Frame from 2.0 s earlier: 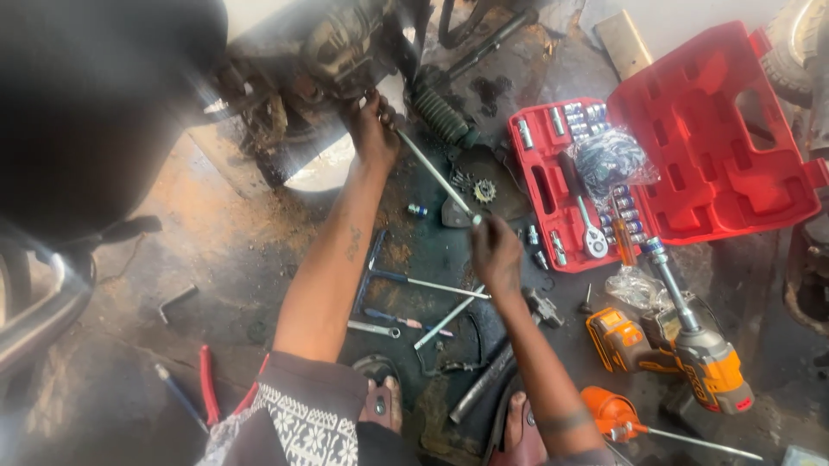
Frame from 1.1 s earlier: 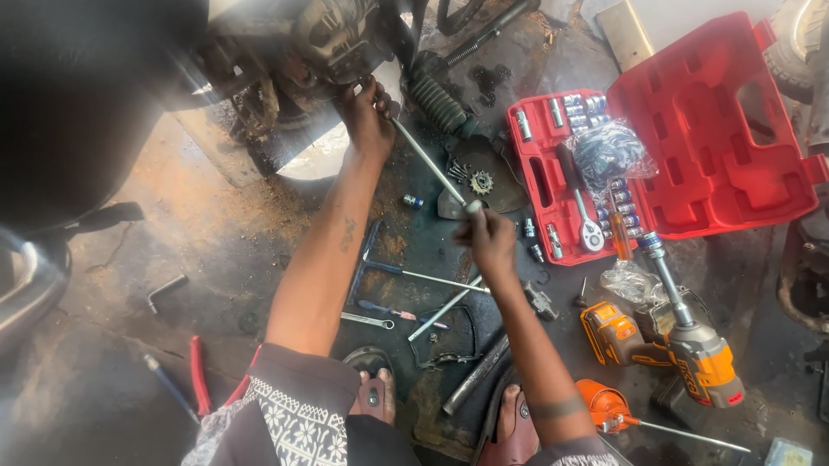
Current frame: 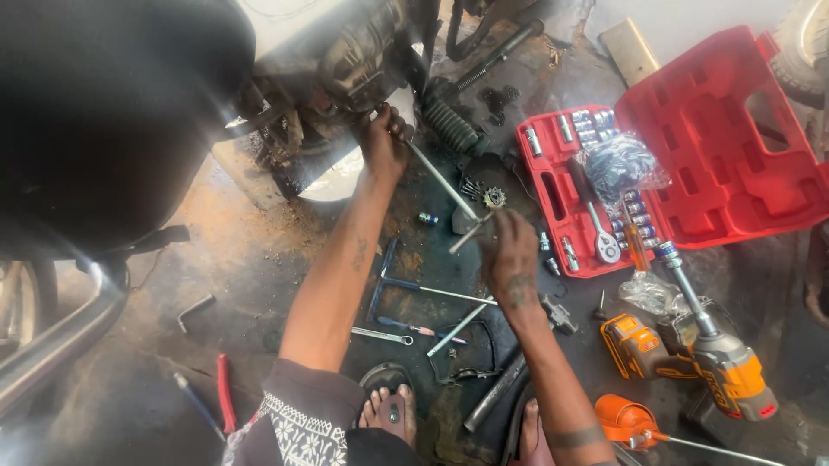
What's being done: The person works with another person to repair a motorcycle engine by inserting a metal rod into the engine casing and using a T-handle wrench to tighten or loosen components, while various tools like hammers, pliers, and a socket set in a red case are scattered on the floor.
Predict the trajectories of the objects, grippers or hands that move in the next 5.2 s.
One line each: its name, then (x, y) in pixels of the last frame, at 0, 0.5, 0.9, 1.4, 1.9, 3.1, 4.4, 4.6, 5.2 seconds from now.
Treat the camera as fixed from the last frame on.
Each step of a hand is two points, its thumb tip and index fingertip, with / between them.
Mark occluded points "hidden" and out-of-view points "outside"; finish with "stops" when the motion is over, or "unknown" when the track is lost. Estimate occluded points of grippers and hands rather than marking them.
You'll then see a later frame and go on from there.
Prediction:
silver T-handle socket wrench: (446, 185) (447, 187) (452, 187) (454, 186) (455, 186) (442, 186) (433, 160) (439, 160) (433, 147)
left hand: (388, 102)/(381, 100) (387, 107)/(381, 107) (396, 106)/(390, 104) (396, 104)/(393, 104) (394, 105)/(392, 107) (390, 108)/(379, 103) (450, 193)/(463, 173) (458, 189)/(444, 172) (482, 158)/(451, 156)
right hand: (486, 235)/(500, 223) (478, 234)/(509, 216) (483, 237)/(501, 220) (488, 210)/(472, 230) (481, 230)/(491, 217) (472, 222)/(472, 221) (477, 186)/(485, 181) (465, 190)/(499, 186) (480, 185)/(492, 194)

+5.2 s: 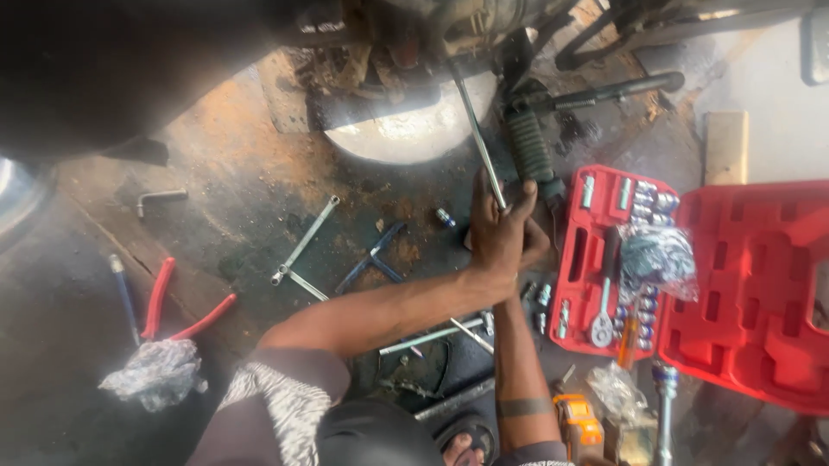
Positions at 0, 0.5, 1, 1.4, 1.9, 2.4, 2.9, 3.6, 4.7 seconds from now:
silver T-handle socket wrench: (483, 153) (453, 196) (393, 191) (414, 208) (413, 214) (402, 211) (416, 212) (424, 203) (411, 211)
left hand: (529, 193)/(496, 171) (421, 115)/(423, 102) (371, 69)/(384, 50) (384, 75)/(395, 60) (377, 66)/(380, 50) (375, 68)/(385, 56) (392, 73)/(395, 74) (395, 69)/(394, 53) (390, 72)/(395, 59)
right hand: (506, 214)/(513, 229) (467, 245)/(471, 233) (394, 242)/(406, 218) (417, 245)/(439, 230) (430, 275)/(437, 273) (383, 302)/(420, 284) (440, 265)/(420, 273) (445, 268)/(422, 274) (440, 270)/(408, 286)

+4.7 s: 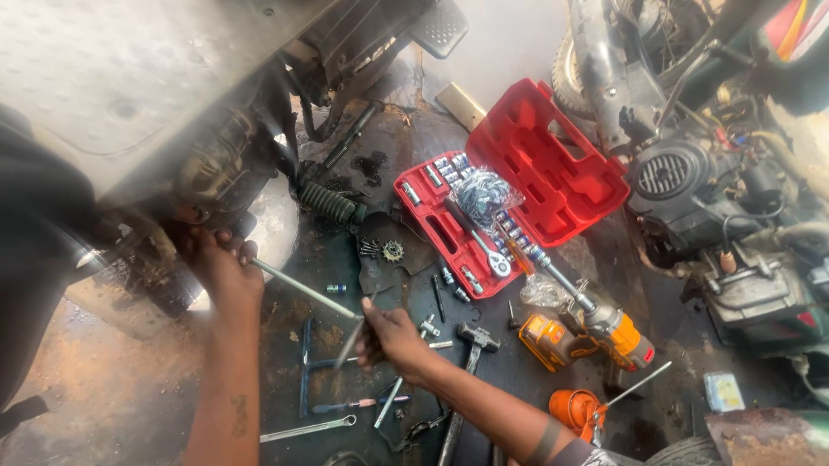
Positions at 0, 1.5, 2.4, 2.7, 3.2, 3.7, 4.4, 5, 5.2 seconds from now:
silver T-handle socket wrench: (308, 291) (304, 292) (314, 287) (293, 288) stops
left hand: (201, 224)/(196, 213) (203, 228)/(208, 228) (220, 222)/(216, 217) (198, 219)/(207, 229) (185, 219)/(192, 223) (186, 221)/(190, 221) (191, 221)/(192, 214) (193, 216)/(206, 222) (192, 219)/(202, 224)
right hand: (365, 305)/(357, 337) (360, 315)/(365, 324) (360, 325)/(351, 313) (339, 333)/(353, 308) (342, 303)/(346, 306) (350, 302)/(351, 320) (355, 305)/(356, 319) (349, 306)/(354, 289) (355, 300)/(355, 292)

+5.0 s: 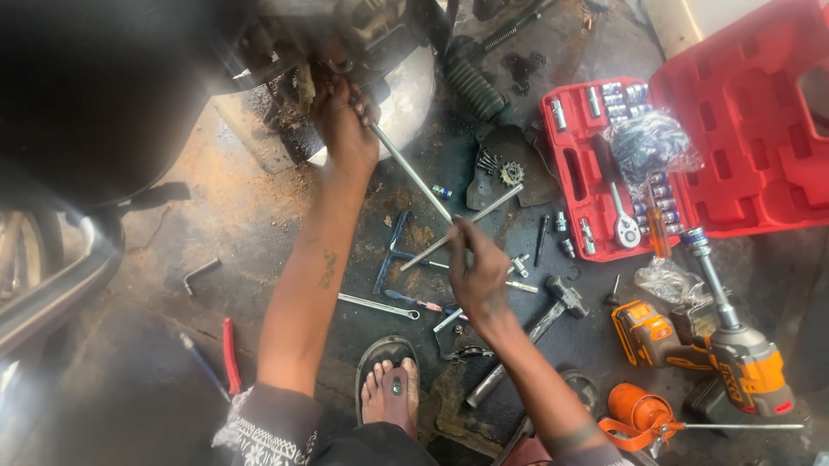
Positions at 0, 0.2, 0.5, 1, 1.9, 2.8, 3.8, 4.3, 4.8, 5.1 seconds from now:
silver T-handle socket wrench: (417, 180) (411, 183) (421, 179) (415, 181) (408, 166) (413, 183) (402, 179) (392, 184) (423, 224) (413, 183)
left hand: (342, 75)/(351, 85) (340, 78)/(347, 87) (345, 79)/(352, 88) (336, 76)/(342, 89) (341, 82)/(343, 82) (454, 243)/(454, 251) (398, 199)/(440, 179) (380, 206)/(404, 181) (379, 142)/(361, 118) (329, 56)/(346, 43)
right hand: (456, 227)/(466, 211) (464, 223)/(466, 214) (457, 246)/(459, 251) (433, 253)/(459, 205) (461, 236)/(449, 224) (471, 217)/(477, 198) (459, 194)/(479, 201) (453, 204)/(459, 204) (444, 282)/(442, 256) (435, 240)/(432, 220)

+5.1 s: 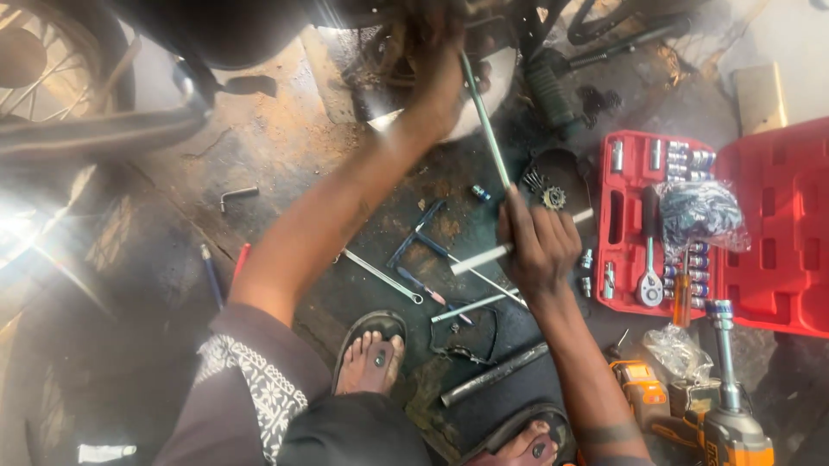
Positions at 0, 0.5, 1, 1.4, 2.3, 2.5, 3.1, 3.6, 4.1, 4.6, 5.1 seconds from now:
silver T-handle socket wrench: (496, 155) (497, 138) (494, 138) (489, 147) (504, 159) (503, 162) (501, 157) (498, 155) (495, 161) (501, 155) (501, 138)
left hand: (458, 25)/(474, 20) (460, 51)/(475, 47) (448, 55)/(455, 62) (454, 64)/(457, 70) (459, 33)/(461, 39) (463, 39)/(464, 34) (459, 34)/(464, 31) (460, 36)/(466, 25) (461, 39)/(467, 28) (462, 38)/(462, 35) (459, 25)/(470, 12)
right hand: (505, 205)/(512, 183) (535, 189)/(527, 158) (533, 188)/(528, 138) (513, 179)/(506, 186) (544, 223)/(553, 213) (534, 214)/(519, 223) (513, 221)/(542, 203) (535, 197)/(506, 217) (516, 227)/(526, 225) (534, 202)/(512, 223) (520, 201)/(559, 188)

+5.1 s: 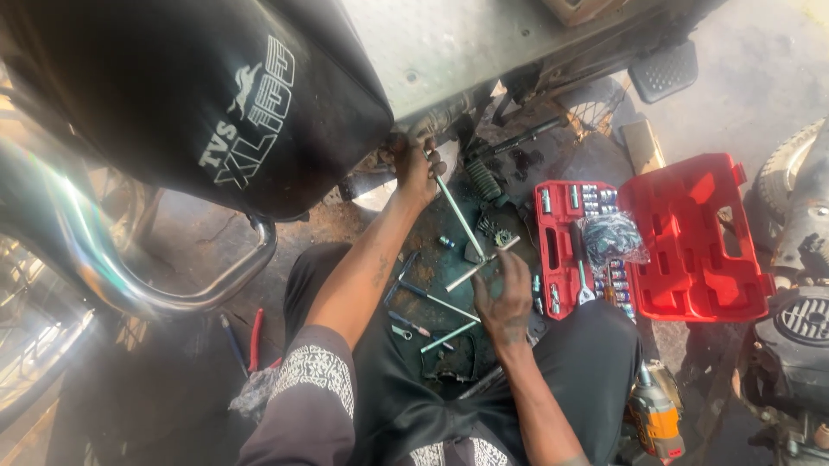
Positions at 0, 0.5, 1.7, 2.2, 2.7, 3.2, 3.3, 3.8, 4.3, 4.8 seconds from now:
right hand: (480, 271)/(503, 257) (473, 255)/(470, 264) (490, 243)/(470, 261) (478, 276)/(497, 263) (494, 249)/(472, 264) (489, 267)/(488, 267) (484, 272)/(492, 265) (485, 253)/(474, 266) (474, 272)/(492, 262) (494, 241)/(475, 257)

